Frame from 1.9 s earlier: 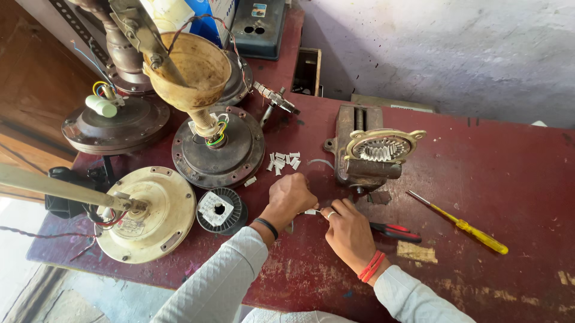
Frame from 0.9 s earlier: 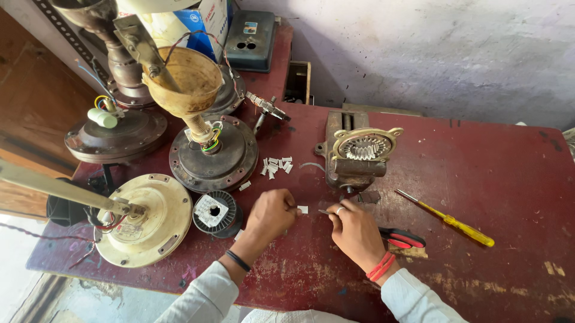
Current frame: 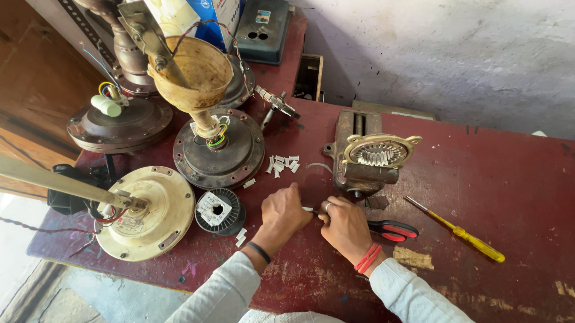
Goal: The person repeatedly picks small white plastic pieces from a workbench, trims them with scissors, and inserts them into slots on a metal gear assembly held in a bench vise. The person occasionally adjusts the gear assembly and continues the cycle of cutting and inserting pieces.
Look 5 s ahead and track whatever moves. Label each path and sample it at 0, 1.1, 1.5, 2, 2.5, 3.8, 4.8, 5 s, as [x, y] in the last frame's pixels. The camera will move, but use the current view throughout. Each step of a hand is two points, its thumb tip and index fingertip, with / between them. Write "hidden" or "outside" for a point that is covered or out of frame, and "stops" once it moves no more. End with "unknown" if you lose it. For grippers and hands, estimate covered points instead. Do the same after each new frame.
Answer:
red and black scissors: [371, 226] [374, 246] [374, 237] [420, 258] stops
small white plastic piece: [307, 209] [313, 208] [315, 207] [306, 211] [306, 211] [331, 213] [335, 214] [335, 215]
left hand: [309, 213]/[295, 194] [312, 217]/[296, 178] [310, 208]/[302, 177] [301, 216]/[301, 209] [299, 218]/[302, 208] [324, 211]/[326, 201] [331, 214]/[334, 209] [330, 215]/[334, 211]
right hand: [327, 216]/[327, 217] [328, 216]/[328, 217] [326, 208]/[329, 207] [372, 229]/[376, 220] [308, 223]/[316, 204] [332, 221]/[333, 205] [338, 218]/[339, 212] [337, 220]/[338, 211]

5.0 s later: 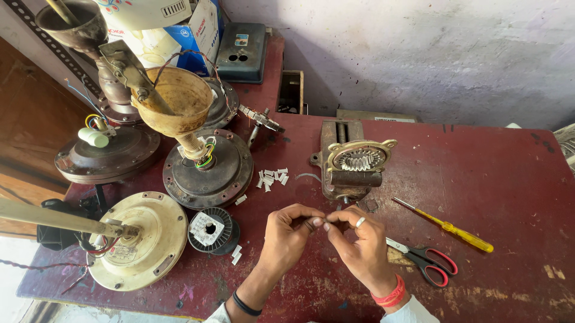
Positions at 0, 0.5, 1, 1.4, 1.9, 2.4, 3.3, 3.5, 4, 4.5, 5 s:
small white plastic piece: [324, 221] [343, 207] [373, 174] [368, 169] [368, 166] stops
left hand: [320, 220]/[323, 216] [328, 216]/[327, 206] [325, 236]/[326, 231] [324, 246]/[324, 240] stops
right hand: [327, 225]/[327, 216] [346, 214]/[347, 207] [374, 173]/[378, 172] [371, 169]/[374, 168] [370, 169]/[371, 166] [366, 175]/[369, 165] [371, 171]/[377, 167] [371, 169]/[378, 167] [374, 167]/[382, 165] [370, 169]/[388, 135] [370, 169]/[375, 141]

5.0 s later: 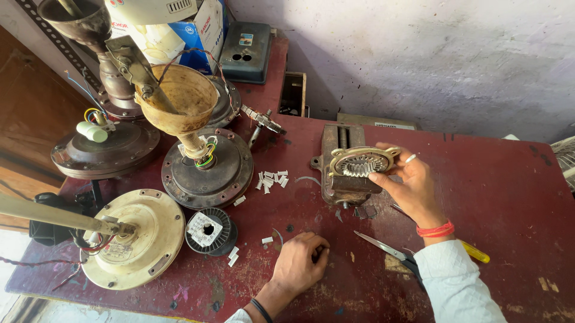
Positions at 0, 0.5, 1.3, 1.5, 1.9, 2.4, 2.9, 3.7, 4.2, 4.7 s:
red and black scissors: [404, 258] [404, 258] [404, 258] [404, 258] [404, 258] [404, 258] [408, 256] [366, 233] [365, 225] [365, 225]
small white plastic piece: [268, 240] [266, 240] [304, 219] [315, 219] [314, 219] [312, 219] [306, 211] [304, 215] stops
left hand: [325, 252]/[325, 248] [268, 247]/[273, 238] [297, 220]/[303, 210] [309, 220]/[313, 206] [310, 219]/[314, 206] [307, 218]/[310, 203] [296, 209]/[299, 201] [301, 217]/[292, 202] [302, 218]/[292, 204] [311, 213]/[291, 204]
right hand: [373, 176]/[379, 148] [388, 210]/[392, 197] [318, 239]/[319, 221] [314, 225]/[314, 212] [315, 220]/[314, 215] [314, 217]/[321, 216] [354, 233]/[360, 223] [321, 221]/[322, 217] [333, 226]/[319, 214] [335, 230]/[321, 216]

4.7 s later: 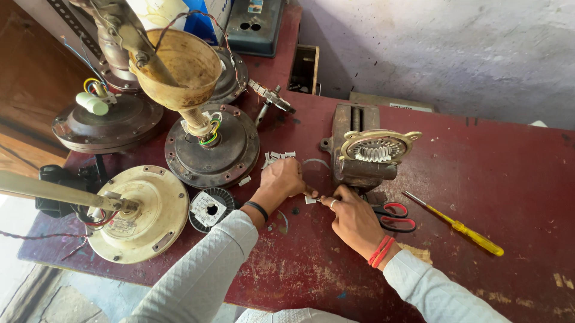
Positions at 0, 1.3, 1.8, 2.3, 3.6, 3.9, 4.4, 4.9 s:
red and black scissors: [370, 212] [373, 208] [372, 215] [387, 237] [374, 222] [370, 225] [369, 234] [368, 230]
left hand: [316, 197]/[296, 186] [311, 185]/[308, 178] [312, 187]/[309, 176] [311, 202]/[308, 191] [320, 201]/[300, 181] stops
right hand: [339, 215]/[326, 200] [340, 211]/[326, 196] [337, 217]/[325, 204] [346, 224]/[342, 216] [322, 199]/[335, 205] stops

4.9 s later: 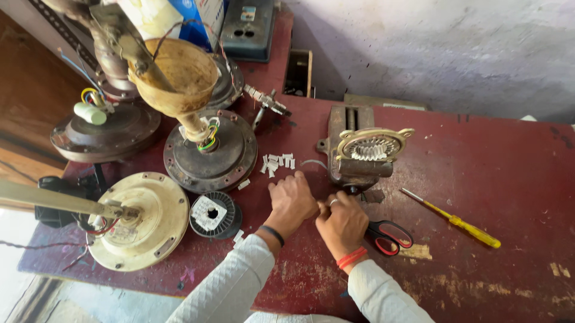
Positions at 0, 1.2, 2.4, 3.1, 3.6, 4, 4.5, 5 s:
left hand: [320, 206]/[297, 183] [302, 207]/[297, 200] [309, 199]/[303, 188] [309, 200]/[303, 188] [309, 196]/[306, 186] [311, 199]/[306, 194] [301, 203]/[304, 197] [308, 207]/[301, 199]
right hand: [323, 202]/[331, 208] [339, 212]/[337, 206] [331, 225]/[321, 207] [336, 221]/[324, 207] [336, 223]/[326, 208] [337, 229]/[327, 215] [331, 218]/[330, 206] [321, 212]/[326, 212]

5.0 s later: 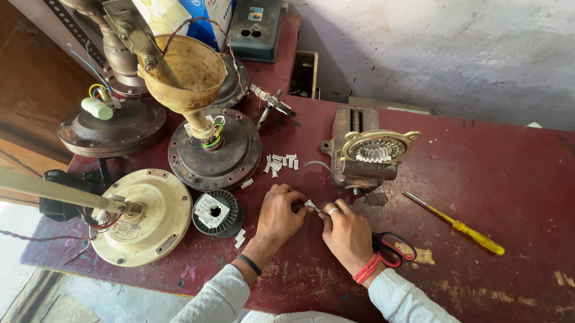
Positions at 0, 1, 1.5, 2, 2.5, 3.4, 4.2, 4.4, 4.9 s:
red and black scissors: [371, 238] [369, 234] [362, 233] [370, 243] [358, 208] [357, 203] [358, 206] [391, 230] [413, 244]
small white plastic piece: [310, 205] [312, 205] [314, 206] [307, 208] [309, 215] [309, 213] [310, 215] [310, 211] [306, 217]
left hand: [310, 209]/[303, 200] [316, 212]/[298, 186] [321, 213]/[297, 185] [309, 212]/[300, 193] [301, 215]/[304, 209] [303, 203]/[298, 190] [303, 201]/[299, 193] [306, 205]/[303, 196] [302, 216]/[301, 213]
right hand: [323, 214]/[328, 215] [327, 214]/[329, 213] [319, 210]/[324, 210] [329, 213]/[329, 209] [327, 215]/[320, 210] [332, 219]/[320, 214] [326, 218]/[321, 216] [346, 219]/[339, 214] [342, 229]/[342, 221]

